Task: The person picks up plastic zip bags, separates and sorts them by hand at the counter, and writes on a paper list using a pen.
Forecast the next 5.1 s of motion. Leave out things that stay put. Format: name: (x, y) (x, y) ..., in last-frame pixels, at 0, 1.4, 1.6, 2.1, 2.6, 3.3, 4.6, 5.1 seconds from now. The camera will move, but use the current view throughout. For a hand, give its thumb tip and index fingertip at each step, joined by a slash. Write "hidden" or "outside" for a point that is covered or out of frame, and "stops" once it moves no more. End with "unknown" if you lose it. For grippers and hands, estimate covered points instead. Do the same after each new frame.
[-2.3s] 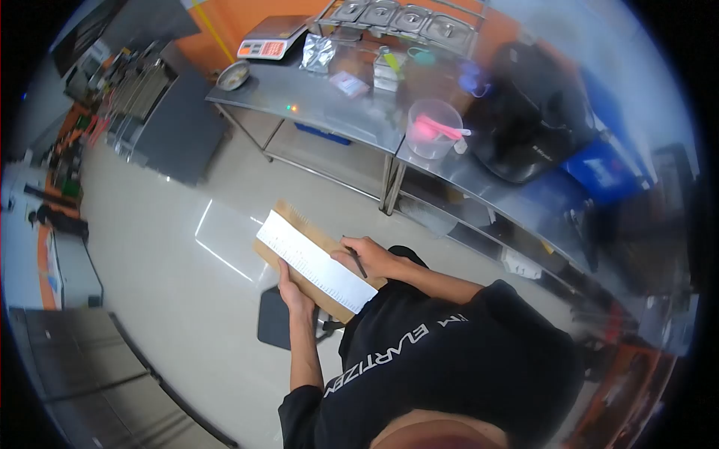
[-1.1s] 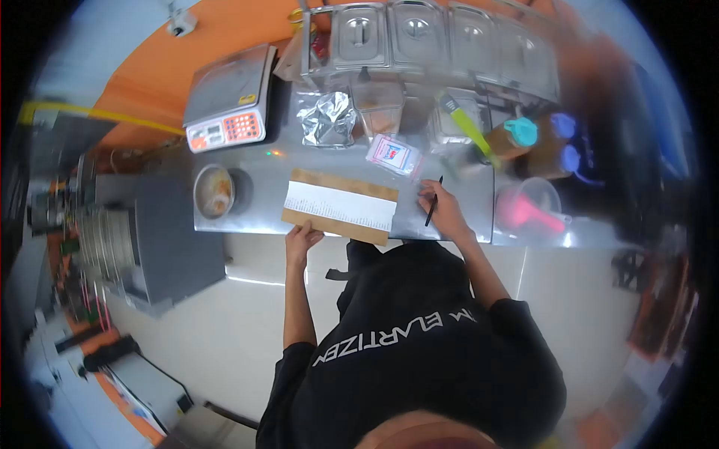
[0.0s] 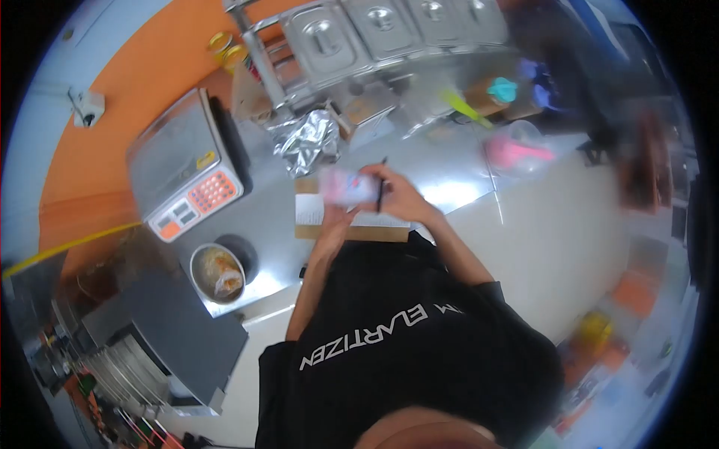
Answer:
black pen: (380, 187) (421, 151) (421, 151) (421, 151) (421, 151) hidden hidden hidden
clear outer packet with printed label: (349, 186) (424, 205) (450, 233) (504, 288) (546, 308) (598, 287) (629, 277) (634, 268)
stack of pink-striped zip bags: (346, 186) (421, 202) (448, 232) (502, 289) (546, 308) (598, 287) (629, 277) (634, 268)
left hand: (349, 208)/(336, 181) (463, 217)/(454, 189) (481, 269)/(489, 222) (538, 289)/(523, 298) (555, 325)/(555, 318) (603, 293)/(601, 288) (633, 278)/(629, 278) (640, 271)/(636, 267)
right hand: (364, 209)/(365, 174) (471, 233)/(462, 227) (480, 252)/(476, 250) (549, 305)/(548, 299) (568, 323)/(568, 322) (609, 295)/(610, 292) (635, 280)/(636, 275) (638, 268)/(638, 266)

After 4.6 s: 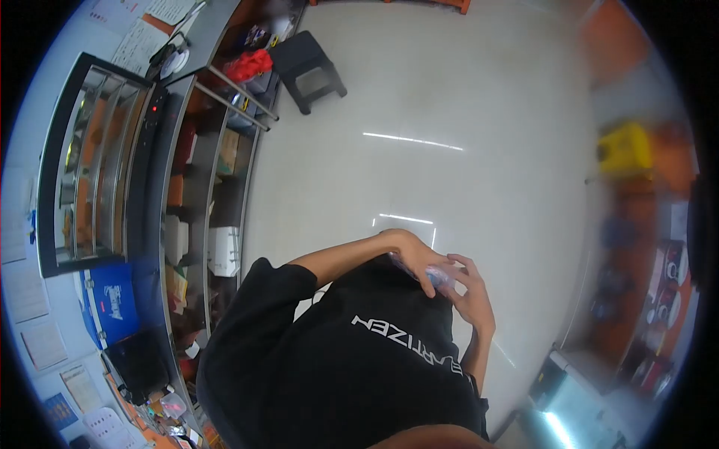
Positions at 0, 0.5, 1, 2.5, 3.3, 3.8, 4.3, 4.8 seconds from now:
clear outer packet with printed label: (439, 276) (510, 136) (488, 37) outside outside outside outside (430, 2)
stack of pink-striped zip bags: (439, 276) (510, 136) (488, 37) outside outside outside outside (430, 2)
left hand: (429, 295)/(454, 270) (515, 145)/(509, 135) (495, 43)/(488, 43) outside outside outside outside (435, 3)/(437, 7)
right hand: (444, 289)/(441, 269) (508, 136)/(503, 132) (491, 36)/(483, 32) outside outside outside outside outside/(428, 1)

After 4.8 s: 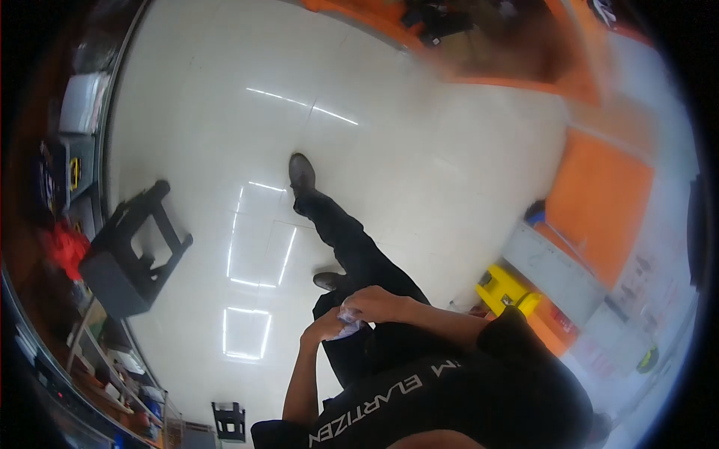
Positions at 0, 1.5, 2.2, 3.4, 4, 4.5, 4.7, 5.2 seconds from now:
clear outer packet with printed label: (348, 323) outside outside outside outside outside outside outside
stack of pink-striped zip bags: (348, 323) outside outside outside outside outside outside outside
left hand: (355, 327)/(357, 316) outside/(337, 439) outside outside outside outside outside outside
right hand: (354, 314)/(349, 311) outside outside outside outside outside outside outside

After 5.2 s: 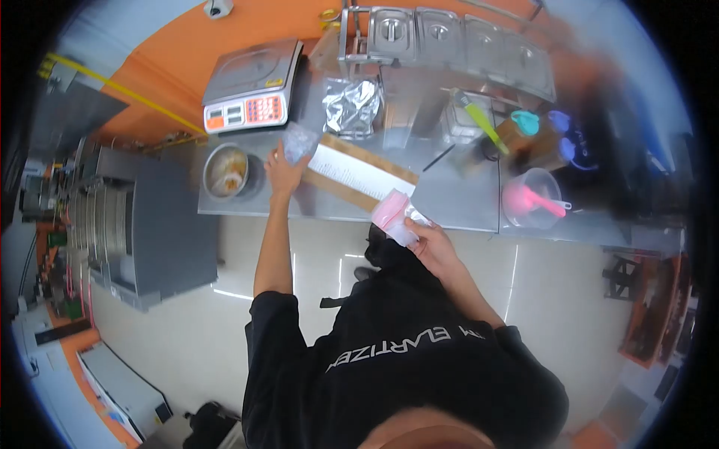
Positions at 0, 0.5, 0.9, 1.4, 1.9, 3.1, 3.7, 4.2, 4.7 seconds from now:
stack of pink-striped zip bags: (397, 217) (333, 164) (326, 149) (295, 145) (299, 159) stops
left hand: (309, 158)/(278, 142) (348, 168)/(346, 142) (324, 140)/(338, 126) (294, 138)/(311, 131) (300, 141)/(320, 148) (301, 158)/(309, 155) (298, 155)/(304, 150) stops
right hand: (409, 218)/(405, 209) (347, 171)/(341, 168) (331, 156)/(334, 159) (336, 150)/(347, 143) (310, 164)/(314, 146) (313, 160)/(319, 159) (318, 154)/(321, 151) (307, 159)/(310, 158) (306, 164)/(314, 158)

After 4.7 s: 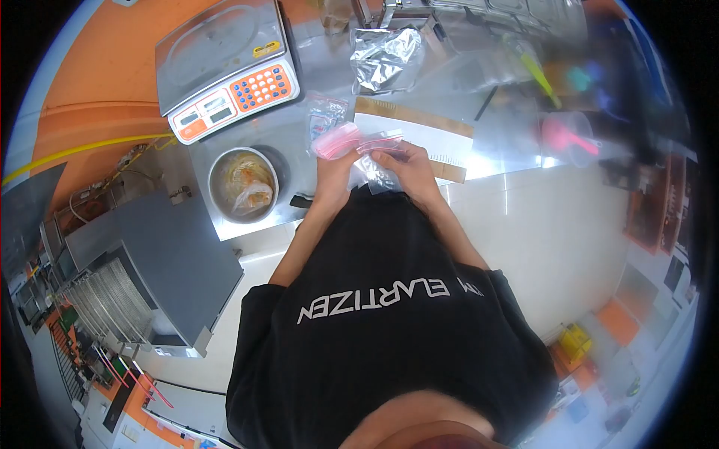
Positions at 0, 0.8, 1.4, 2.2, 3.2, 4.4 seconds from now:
right hand: (377, 156)/(377, 142) (392, 144)/(388, 134) (380, 152)/(374, 144) (387, 149)/(383, 138) (376, 162)/(374, 146) (383, 143)/(380, 129)

